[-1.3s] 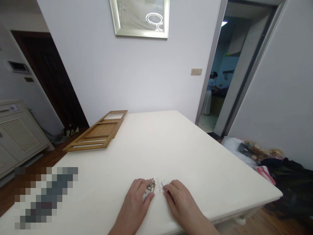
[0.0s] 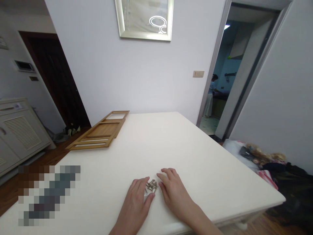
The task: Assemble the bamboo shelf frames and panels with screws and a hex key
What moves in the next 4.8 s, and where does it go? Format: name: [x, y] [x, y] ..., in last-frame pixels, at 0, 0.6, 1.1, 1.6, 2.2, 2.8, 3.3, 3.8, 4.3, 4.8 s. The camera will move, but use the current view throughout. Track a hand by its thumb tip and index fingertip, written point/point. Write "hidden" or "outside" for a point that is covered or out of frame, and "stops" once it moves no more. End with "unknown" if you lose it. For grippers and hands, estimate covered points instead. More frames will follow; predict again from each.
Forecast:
left hand: [151, 191]/[150, 179] [151, 192]/[155, 183] [151, 192]/[156, 183] [151, 192]/[154, 186] [151, 191]/[151, 184] [151, 191]/[151, 183] [151, 192]/[152, 184] [151, 194]/[155, 183] [150, 195]/[154, 198] [151, 194]/[155, 197]
right hand: [164, 182]/[156, 177] [172, 185]/[165, 181] [169, 184]/[164, 183] [168, 189]/[154, 181] [168, 186]/[154, 177] [170, 190]/[154, 183] [169, 188]/[156, 183] [175, 187]/[162, 184] [174, 193]/[163, 192] [169, 189]/[164, 190]

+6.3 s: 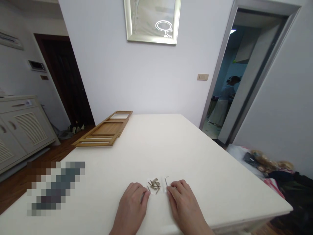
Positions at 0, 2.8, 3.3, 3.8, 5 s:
bamboo ladder-shaped side frame: [111, 126] [116, 128] [139, 124] [161, 120] [186, 136]
bamboo ladder-shaped side frame: [108, 129] [115, 131] [113, 130] [119, 128] [122, 129]
left hand: [146, 190]/[148, 195] [129, 143]/[127, 137] [132, 143]/[131, 138] [132, 143]/[131, 139] [132, 144]/[131, 141]
right hand: [170, 190]/[166, 191] [135, 134]/[138, 137] unknown

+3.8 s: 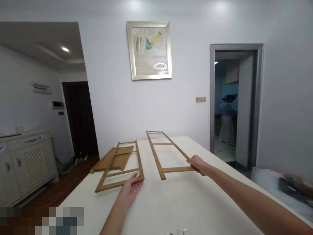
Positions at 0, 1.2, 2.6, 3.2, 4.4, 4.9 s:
bamboo ladder-shaped side frame: [167, 149] [198, 164] [200, 164] [199, 164] [199, 164] [197, 164]
bamboo ladder-shaped side frame: [123, 161] [126, 162] [158, 162] [159, 164] [160, 164] [157, 168]
left hand: [138, 178]/[136, 173] [137, 179]/[137, 175] [170, 184]/[166, 179] [169, 183]/[169, 185] [160, 192]/[156, 192] [145, 175]/[143, 181]
right hand: [187, 160]/[189, 165] [226, 175]/[228, 177] [228, 175]/[229, 177] [228, 175]/[229, 177] [234, 176]/[227, 172] [225, 178]/[225, 178]

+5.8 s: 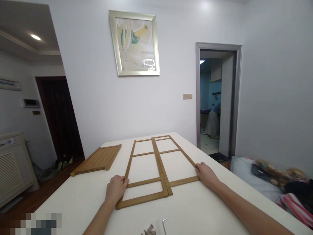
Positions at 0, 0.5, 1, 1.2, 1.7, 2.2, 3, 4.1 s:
bamboo ladder-shaped side frame: [173, 158] [173, 157] [172, 156] [173, 157] [172, 157] [173, 157] [179, 159] [185, 162]
left hand: [127, 178]/[125, 178] [126, 178]/[124, 177] [126, 179]/[124, 178] [125, 179]/[124, 178] [125, 178]/[123, 178] [125, 178]/[123, 178] [151, 181]/[154, 166] [156, 177]/[158, 169]
right hand: [198, 168]/[196, 169] [198, 168]/[196, 168] [197, 168]/[195, 167] [197, 168]/[194, 166] [196, 168]/[198, 172] [198, 169]/[198, 170] [202, 165]/[196, 161] [196, 159]/[195, 150]

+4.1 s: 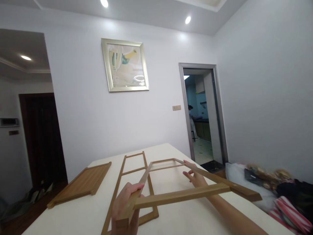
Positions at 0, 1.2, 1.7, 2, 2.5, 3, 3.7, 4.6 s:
bamboo ladder-shaped side frame: [172, 175] [165, 121] [174, 151] [175, 161] [172, 170] [169, 172] [167, 170] [163, 171]
left hand: [139, 195]/[142, 186] [127, 117]/[125, 114] [122, 176]/[122, 176] [113, 195]/[114, 195] [110, 206]/[110, 205] [112, 208]/[111, 207] [111, 209]/[111, 208] [113, 210]/[114, 207]
right hand: [184, 171]/[183, 161] [188, 149]/[191, 156] [188, 152]/[191, 157] [187, 161]/[189, 164] [185, 170]/[187, 170] [184, 170]/[186, 169] [181, 169]/[183, 167] [172, 196]/[172, 201]

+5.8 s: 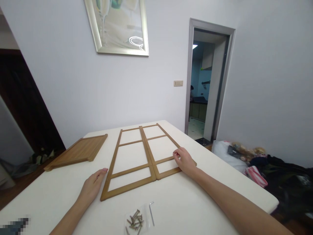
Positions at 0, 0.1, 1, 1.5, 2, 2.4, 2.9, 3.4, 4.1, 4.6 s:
slatted bamboo shelf panel: [81, 151] [81, 151] [81, 151] [81, 151] [81, 151] [80, 150] [82, 152] [79, 154] [127, 138] [140, 135]
left hand: [104, 170]/[107, 171] [104, 169]/[107, 171] [115, 175]/[113, 166] [114, 175]/[114, 167] [97, 160]/[94, 157] [94, 158]/[90, 159] [97, 157]/[91, 156] [94, 154]/[90, 152] [131, 159]/[126, 151] [115, 163]/[116, 169]
right hand: [175, 154]/[174, 156] [178, 152]/[175, 152] [172, 158]/[172, 156] [172, 158]/[172, 155] [172, 155]/[172, 153] [172, 156]/[172, 153] [171, 157]/[171, 154] [171, 157]/[171, 154] [151, 152]/[151, 152] [154, 145]/[152, 144]

